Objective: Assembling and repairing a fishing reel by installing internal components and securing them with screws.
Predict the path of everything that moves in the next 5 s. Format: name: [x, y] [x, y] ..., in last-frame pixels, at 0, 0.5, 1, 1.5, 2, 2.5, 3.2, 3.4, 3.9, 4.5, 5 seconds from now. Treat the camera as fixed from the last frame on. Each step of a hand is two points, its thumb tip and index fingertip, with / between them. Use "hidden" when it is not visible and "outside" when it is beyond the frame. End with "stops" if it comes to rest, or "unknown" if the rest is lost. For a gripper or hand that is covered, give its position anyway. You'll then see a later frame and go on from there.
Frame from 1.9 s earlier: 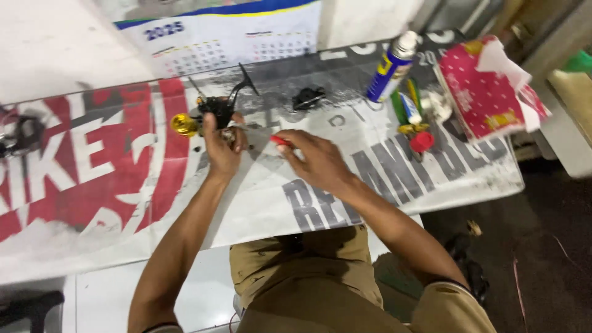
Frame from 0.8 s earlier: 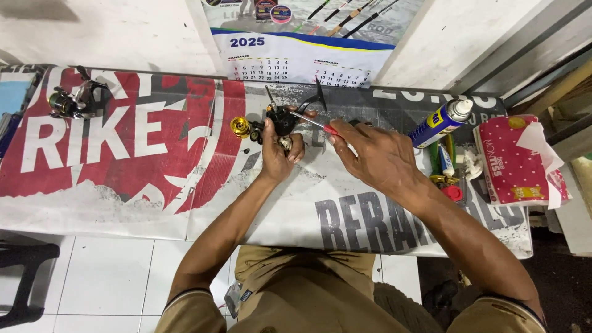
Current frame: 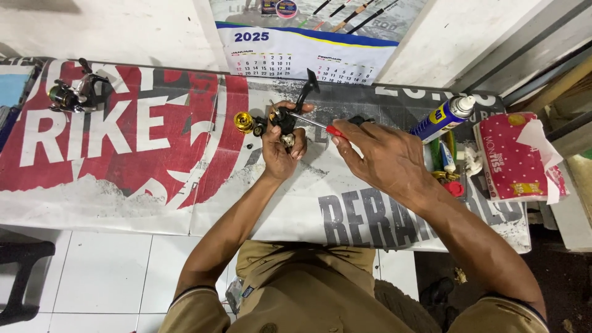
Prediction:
black fishing reel body: [285, 120] [286, 119] [284, 119] [279, 124] [276, 128] [275, 129] [273, 132] [276, 132] [276, 119] stops
red-handled screwdriver: [327, 129] [322, 130] [322, 131] [322, 135] [319, 138] [321, 139] [317, 143] [321, 140] [321, 132] [321, 127] [316, 125]
left hand: [279, 126]/[290, 107] [278, 126]/[289, 102] [281, 126]/[287, 104] [277, 133]/[283, 111] [275, 138]/[281, 116] [274, 140]/[283, 118] [276, 144]/[280, 120] [277, 145]/[282, 122] [264, 123]/[282, 109] [259, 117]/[281, 102] [267, 125]/[276, 108]
right hand: [340, 138]/[334, 128] [338, 142]/[332, 131] [334, 139]/[342, 134] [326, 143]/[334, 139] [323, 144]/[330, 143] [328, 147]/[333, 143] [328, 147]/[332, 156] [323, 147]/[327, 140] [327, 136]/[318, 128] [331, 134]/[324, 128] [337, 127]/[329, 120]

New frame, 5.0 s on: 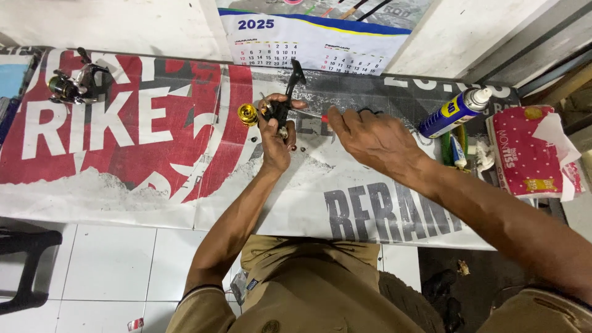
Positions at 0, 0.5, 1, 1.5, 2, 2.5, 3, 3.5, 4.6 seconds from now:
black fishing reel body: [277, 110] [275, 107] [282, 104] [284, 103] [286, 102] [288, 102] stops
small dirty wad of tissue: [282, 131] [282, 130] [284, 126] [285, 126] [286, 127] [290, 128] [293, 124] stops
left hand: [271, 117]/[281, 100] [273, 115]/[284, 99] [267, 110]/[287, 90] [269, 110]/[291, 89] [276, 108]/[293, 89] [280, 108]/[294, 90] [282, 111]/[293, 94] [283, 109]/[298, 90] [282, 112]/[297, 95]
right hand: [345, 121]/[337, 113] [329, 129]/[325, 137] [336, 125]/[337, 123] [326, 132]/[319, 125] [331, 128]/[325, 120] [332, 129]/[335, 123] [334, 127]/[330, 129] [333, 125]/[333, 138] [332, 126]/[343, 127]

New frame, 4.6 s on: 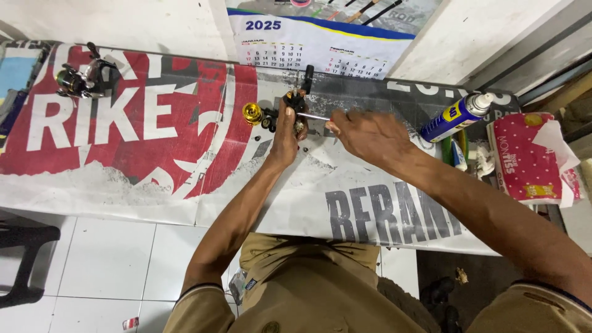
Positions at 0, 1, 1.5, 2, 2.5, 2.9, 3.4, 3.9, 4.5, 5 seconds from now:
black fishing reel body: [296, 102] [278, 104] [281, 104] [285, 106] [283, 106] [282, 104] [289, 105] [276, 104] stops
red-handled screwdriver: [331, 120] [320, 112] [318, 108] [326, 115] [325, 111] [323, 115] [325, 107] [321, 119] stops
small dirty wad of tissue: [299, 127] [282, 125] [284, 125] [288, 124] [288, 125] hidden hidden hidden hidden hidden
left hand: [286, 112]/[302, 96] [261, 103]/[289, 93] [265, 104]/[292, 94] [273, 111]/[293, 104] [272, 111]/[292, 102] [272, 111]/[292, 104] [274, 103]/[299, 114] [255, 101]/[284, 96] stops
right hand: [335, 125]/[346, 127] [327, 121]/[324, 111] [326, 115]/[319, 103] [328, 113]/[322, 138] [333, 121]/[341, 119] [329, 118]/[328, 126] [329, 107]/[333, 122] [331, 127]/[327, 124] [326, 125]/[322, 123] [325, 124]/[318, 118]

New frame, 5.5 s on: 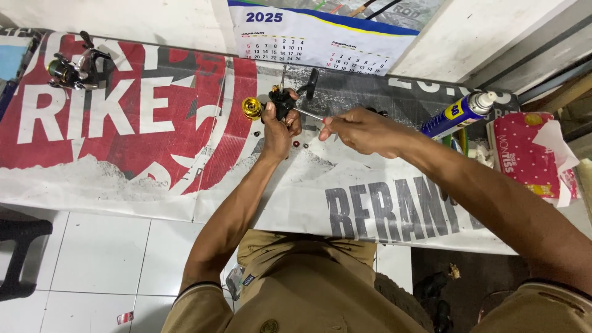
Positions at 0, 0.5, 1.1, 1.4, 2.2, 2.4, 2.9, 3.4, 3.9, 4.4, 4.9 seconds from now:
black fishing reel body: [282, 101] [281, 100] [281, 101] [284, 103] [283, 99] [286, 98] [294, 95] [300, 97] [312, 96] [306, 96] [321, 104]
red-handled screwdriver: [326, 120] [322, 117] [324, 122] [325, 122] [296, 135] [302, 133] [308, 145] [308, 158] [309, 161] [308, 158] [382, 154]
small dirty wad of tissue: hidden hidden hidden hidden [289, 122] [297, 124] [320, 124] [318, 135] [312, 127] [308, 119] [320, 124]
left hand: [268, 99]/[295, 97] [266, 100]/[292, 96] [265, 102]/[294, 97] [270, 104]/[296, 102] [264, 99]/[302, 94] [264, 95]/[311, 85] [275, 99]/[318, 103] [281, 93]/[326, 95] [293, 96]/[340, 92] [283, 92]/[324, 100] [294, 96]/[313, 132]
right hand: [329, 119]/[327, 144] [330, 121]/[338, 116] [328, 128]/[333, 139] [330, 127]/[337, 130] [300, 134]/[290, 115] [306, 132]/[297, 120] [315, 136]/[310, 129] [322, 145]/[315, 131] [321, 149]/[315, 142] [316, 145]/[311, 136] [383, 158]/[389, 146]

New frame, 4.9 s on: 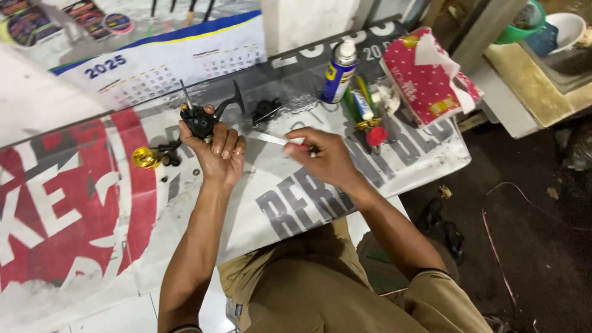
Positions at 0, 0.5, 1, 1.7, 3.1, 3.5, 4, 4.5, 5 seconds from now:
black fishing reel body: [200, 120] [264, 107] [231, 112] [166, 131] [173, 124] [175, 123] [176, 125] [180, 130] [176, 131]
red-handled screwdriver: [288, 143] [403, 100] [373, 90] stops
small dirty wad of tissue: [220, 136] [235, 134] [249, 133] [174, 125] [184, 137] [166, 145] [174, 139] [183, 134] [191, 129]
left hand: [165, 125]/[206, 151] [242, 110]/[275, 96] [210, 119]/[241, 102] [137, 136]/[173, 104] [154, 133]/[180, 107] [165, 137]/[184, 112] [163, 134]/[191, 111] [161, 139]/[189, 100] [150, 140]/[181, 101]
right hand: [284, 150]/[284, 136] [406, 110]/[405, 98] [318, 124]/[323, 120] [186, 122]/[173, 118] [187, 133]/[175, 130] [177, 145]/[159, 144] [161, 146]/[151, 143] [177, 132]/[169, 129] [194, 129]/[180, 117]

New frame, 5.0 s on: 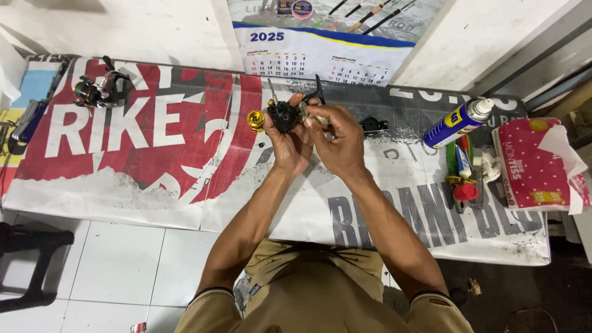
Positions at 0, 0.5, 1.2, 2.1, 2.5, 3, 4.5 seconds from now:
black fishing reel body: [285, 116] [288, 114] [290, 117] [294, 117] [298, 118] [298, 121] [297, 113]
small dirty wad of tissue: [313, 118] [305, 119] [303, 119] [304, 117] [305, 118] [305, 121] [297, 124]
left hand: [263, 115]/[298, 93] [267, 103]/[303, 90] [273, 107]/[312, 95] [283, 106]/[302, 97] [288, 134]/[312, 101] [287, 117]/[315, 102] [278, 115]/[312, 99]
right hand: [313, 120]/[309, 105] [308, 123]/[298, 102] [308, 121]/[300, 106] [305, 120]/[305, 110] [310, 121]/[310, 114] [311, 122]/[308, 113] [302, 137]/[292, 130]

